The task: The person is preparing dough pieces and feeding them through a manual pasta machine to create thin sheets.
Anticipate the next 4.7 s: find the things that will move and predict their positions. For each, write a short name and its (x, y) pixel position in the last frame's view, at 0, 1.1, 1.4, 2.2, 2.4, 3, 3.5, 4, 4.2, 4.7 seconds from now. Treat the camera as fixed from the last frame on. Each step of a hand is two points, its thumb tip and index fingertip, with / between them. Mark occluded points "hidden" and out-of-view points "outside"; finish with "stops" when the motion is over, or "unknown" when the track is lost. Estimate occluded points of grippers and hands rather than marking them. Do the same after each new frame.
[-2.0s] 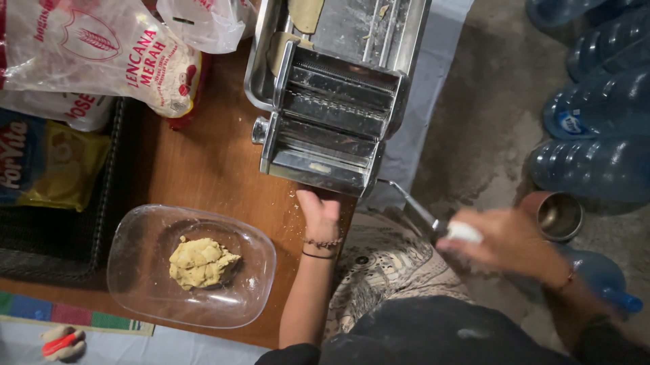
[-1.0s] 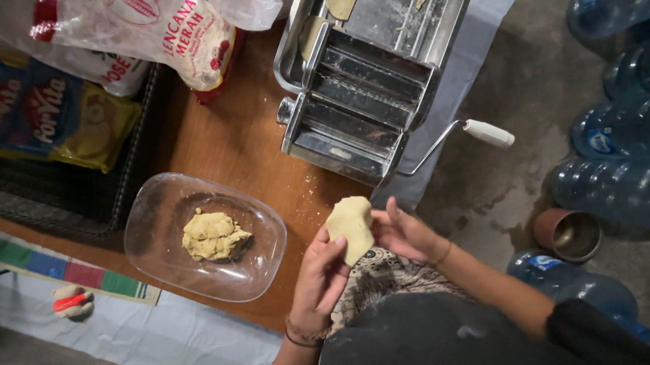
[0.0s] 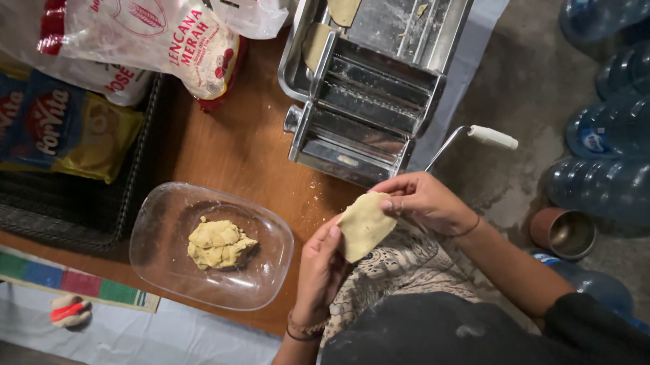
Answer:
flat oval dough sheet: (366, 225) (414, 124) outside (383, 9) (383, 8) outside (378, 16) (383, 3) (374, 2) (374, 2)
left hand: (337, 229)/(350, 213) (368, 163)/(376, 147) (356, 159)/(367, 137) (381, 146)/(384, 144) (381, 146)/(385, 144) (379, 145)/(383, 141) (380, 144)/(383, 142) (380, 147)/(384, 143) (376, 162)/(379, 156) (275, 236)/(289, 224)
right hand: (381, 208)/(368, 194) (452, 121)/(437, 116) outside outside outside outside (396, 1)/(384, 4) outside outside (324, 39)/(313, 30)

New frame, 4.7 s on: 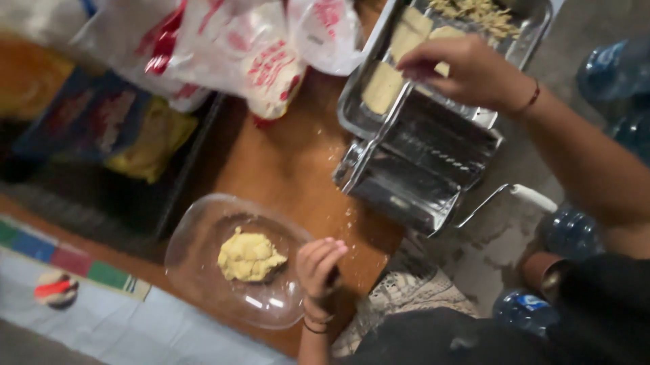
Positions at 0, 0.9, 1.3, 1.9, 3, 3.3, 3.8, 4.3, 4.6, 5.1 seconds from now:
small ball of dough: hidden hidden hidden hidden (291, 248) (296, 235) (291, 225) (283, 220) hidden hidden
left hand: (329, 259)/(343, 249) (283, 269)/(262, 229) (273, 253)/(262, 227) (270, 256)/(258, 226) (278, 261)/(275, 222) (282, 258)/(286, 229) (277, 256)/(282, 228) (274, 257)/(261, 227) (281, 257)/(261, 225) (294, 260)/(273, 222)
right hand: (409, 79)/(401, 70) (288, 260)/(267, 220) (295, 247)/(287, 236) (305, 259)/(304, 257) (302, 266)/(300, 248) (306, 256)/(299, 230) (310, 241)/(300, 225) (297, 246)/(281, 235) (286, 247)/(283, 239) (307, 212)/(332, 246)

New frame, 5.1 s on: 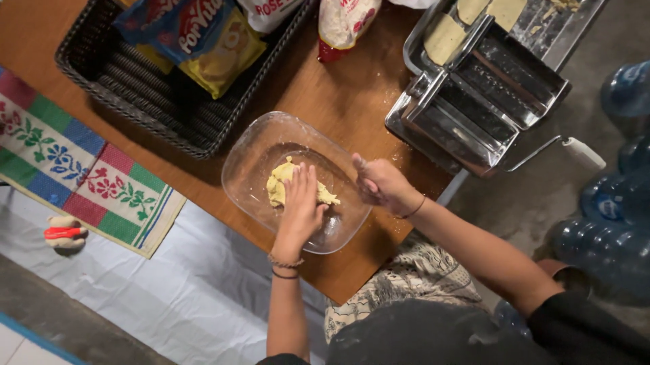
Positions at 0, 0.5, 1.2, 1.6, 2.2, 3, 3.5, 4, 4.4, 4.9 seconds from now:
small ball of dough: hidden hidden hidden hidden hidden (371, 207) (378, 203) (386, 199) (392, 196) hidden
left hand: (327, 208)/(314, 166) (318, 206)/(327, 189) (327, 208)/(329, 175) (285, 196)/(283, 173) (319, 207)/(325, 193) (336, 205)/(334, 180) (363, 209)/(364, 189) (382, 196)/(386, 175) (373, 164)/(404, 155) (401, 155)/(421, 187)
right hand: (356, 151)/(375, 189) (332, 199)/(336, 197) (351, 216)/(330, 202) (373, 160)/(383, 202) (333, 203)/(334, 200) (357, 179)/(349, 193) (365, 175)/(352, 185) (424, 142)/(421, 190) (410, 189)/(388, 168) (452, 212)/(442, 192)

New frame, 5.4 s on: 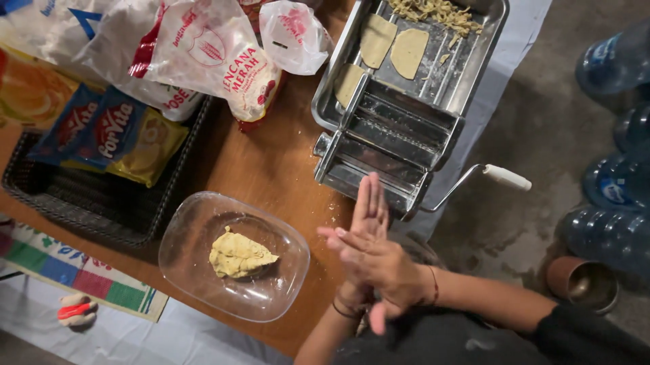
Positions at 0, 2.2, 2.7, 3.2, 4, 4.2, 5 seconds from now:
small ball of dough: hidden hidden hidden (422, 274) (426, 261) (420, 250) (412, 250)
left hand: (331, 228)/(365, 180) (382, 193)/(347, 225) (379, 271)/(369, 190) (410, 325)/(389, 205) (423, 293)/(378, 203) (426, 311)/(386, 205) (361, 247)/(346, 175)
right hand: (382, 327)/(344, 245) (441, 238)/(433, 198) (461, 302)/(439, 228) (449, 272)/(409, 177) (507, 260)/(431, 155) (485, 237)/(431, 133) (490, 221)/(390, 174)

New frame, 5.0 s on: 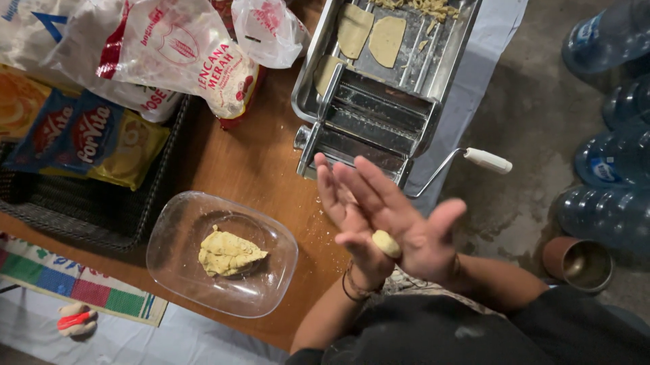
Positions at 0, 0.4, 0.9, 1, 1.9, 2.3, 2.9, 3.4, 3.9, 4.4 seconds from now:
pasta machine crank with white grip: (487, 160) (487, 160) (487, 160) (487, 160) (487, 160) (487, 160) (487, 160) (481, 160) (426, 199) (420, 260)
small ball of dough: (386, 243) hidden hidden hidden (387, 190) (378, 190) (365, 189) hidden hidden hidden
left hand: (336, 243)/(322, 172) (303, 188)/(336, 150) (297, 199)/(331, 162) (298, 199)/(332, 165) (330, 190)/(342, 172) (339, 190)/(346, 174) (347, 169)/(365, 171) (393, 181)/(386, 162) (375, 184)/(382, 169) (383, 187)/(386, 172)
right hand: (457, 209)/(358, 168) (356, 256)/(339, 230) (368, 277)/(345, 261) (368, 278)/(347, 262) (400, 181)/(374, 170) (434, 148)/(443, 211) (477, 176)/(447, 185) (473, 161)/(485, 140) (417, 200)/(434, 176) (410, 269)/(416, 257)

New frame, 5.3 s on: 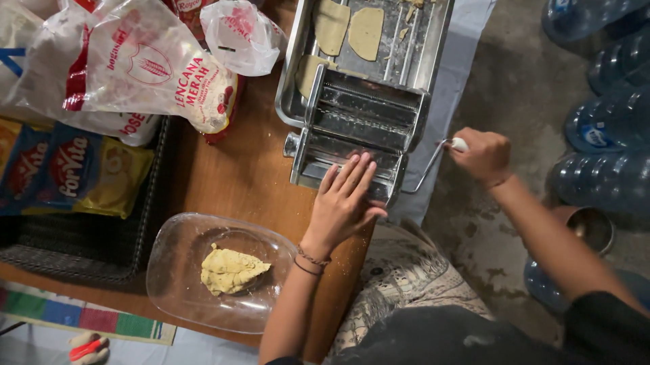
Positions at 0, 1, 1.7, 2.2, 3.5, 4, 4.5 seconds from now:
pasta machine crank with white grip: (460, 145) (473, 253) (442, 153) (420, 240) (424, 191) (453, 272) (499, 159)
left hand: (392, 211)/(376, 166) (382, 211)/(362, 173) (380, 207)/(366, 171) (384, 210)/(365, 168) (317, 194)/(343, 180) (334, 198)/(341, 191) (342, 205)/(333, 184)
right hand: (442, 148)/(458, 144) (449, 269)/(469, 258) (434, 153)/(449, 152) (410, 245)/(418, 242) (419, 194)/(421, 183) (435, 283)/(450, 276) (477, 165)/(496, 157)

